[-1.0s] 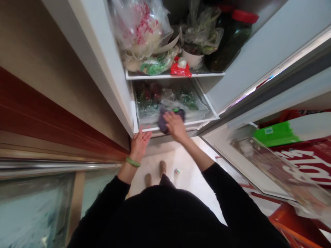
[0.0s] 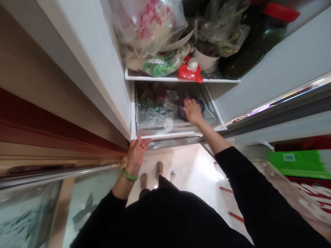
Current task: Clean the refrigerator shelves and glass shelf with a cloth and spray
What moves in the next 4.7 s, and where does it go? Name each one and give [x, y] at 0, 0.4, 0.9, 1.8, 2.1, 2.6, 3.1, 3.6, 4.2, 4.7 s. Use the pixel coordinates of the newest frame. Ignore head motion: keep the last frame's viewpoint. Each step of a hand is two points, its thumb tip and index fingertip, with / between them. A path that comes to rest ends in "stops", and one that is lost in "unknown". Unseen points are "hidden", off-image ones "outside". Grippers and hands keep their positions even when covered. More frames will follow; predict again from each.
purple and green cleaning cloth: [191, 108] [170, 101] [175, 98] [185, 92] [164, 104] [149, 112] [141, 105] [140, 104] [142, 112] [143, 121]
left hand: [140, 135]/[141, 132] [141, 135]/[142, 134] [140, 136]/[139, 132] [140, 136]/[141, 131] [140, 136]/[142, 135] [140, 138]/[142, 133] [140, 137]/[142, 135] [141, 136]/[141, 135] [132, 139]/[137, 139] [124, 142]/[135, 140]
right hand: [181, 108]/[181, 100] [167, 102]/[166, 93] unknown

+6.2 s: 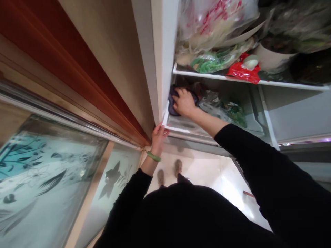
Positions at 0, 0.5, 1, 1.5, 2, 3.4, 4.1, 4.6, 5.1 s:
purple and green cleaning cloth: [180, 100] [182, 99] [184, 95] [181, 108] [179, 119] [263, 136] [255, 130] [258, 132] hidden
left hand: [165, 124]/[164, 122] [165, 123]/[164, 122] [165, 123]/[164, 122] [166, 122]/[164, 121] [167, 125]/[163, 118] [195, 132]/[200, 129] [192, 131]/[198, 127] [196, 131]/[199, 127] [195, 127]/[197, 121]
right hand: [173, 107]/[171, 100] [175, 107]/[172, 97] [175, 103]/[172, 94] [170, 115]/[167, 104] [169, 128]/[166, 116] [242, 135]/[242, 126] [246, 125]/[244, 122] [244, 125]/[243, 122] unknown

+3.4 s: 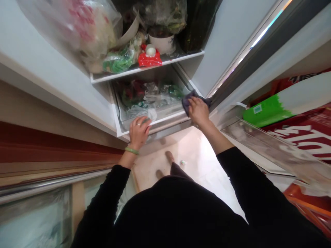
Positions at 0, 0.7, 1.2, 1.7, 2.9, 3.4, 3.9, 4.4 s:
purple and green cleaning cloth: [193, 103] [189, 101] [191, 102] hidden [172, 110] [128, 149] [163, 142] [137, 112]
left hand: [150, 126]/[153, 122] [148, 127]/[152, 121] [150, 126]/[151, 120] [144, 123]/[144, 117] [144, 129]/[138, 112] [122, 129]/[122, 118] [130, 138]/[132, 130] [134, 121]/[135, 115]
right hand: [182, 109]/[180, 102] [182, 100]/[181, 98] [181, 101]/[180, 99] unknown

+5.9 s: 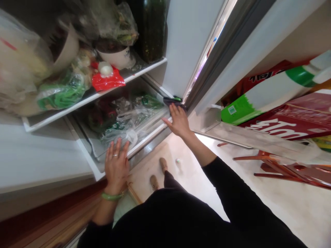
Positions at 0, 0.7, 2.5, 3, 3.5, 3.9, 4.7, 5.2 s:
purple and green cleaning cloth: [175, 103] [177, 102] [154, 83] [151, 87] [147, 92] stops
white-framed glass shelf: [124, 123] [124, 123] [131, 115] [127, 117] [126, 121] [122, 119] [122, 126] [119, 126]
left hand: [125, 155]/[128, 141] [124, 155]/[129, 141] [110, 155]/[122, 154] [115, 149]/[122, 149] [115, 154]/[123, 152] [107, 155]/[115, 155] [108, 155]/[111, 156] [105, 153]/[108, 155]
right hand: [162, 116]/[171, 105] [163, 116]/[170, 104] [135, 89]/[143, 81] unknown

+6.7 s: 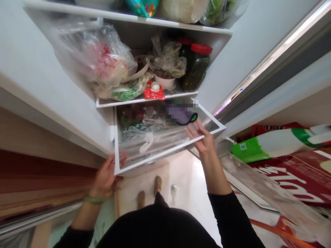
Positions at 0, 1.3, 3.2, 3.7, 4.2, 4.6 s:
purple and green cleaning cloth: [182, 114] [182, 114] [181, 101] [173, 101] [151, 109] [130, 117]
white-framed glass shelf: [161, 131] [160, 135] [164, 141] [158, 142] [159, 140] [160, 138]
left hand: [115, 154]/[120, 151] [123, 164]/[120, 159] [124, 174]/[124, 164] stops
right hand: [198, 125]/[197, 121] [205, 133]/[204, 128] [171, 102]/[172, 99] [158, 102]/[164, 99] unknown

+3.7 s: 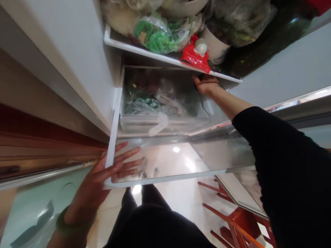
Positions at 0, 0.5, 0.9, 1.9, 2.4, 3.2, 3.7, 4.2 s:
purple and green cleaning cloth: [204, 81] [173, 82] [143, 83] [129, 109] [133, 121] [132, 80] [131, 77] [160, 79]
white-framed glass shelf: [178, 127] [180, 126] [183, 124] [188, 123] [188, 124] [188, 127] [188, 124] [189, 125]
left hand: [124, 159]/[125, 143] [124, 158]/[126, 144] [124, 158]/[126, 144] [124, 162]/[127, 148] [123, 162]/[126, 150] [123, 163]/[126, 152] [124, 162]/[127, 151] [126, 163]/[127, 154]

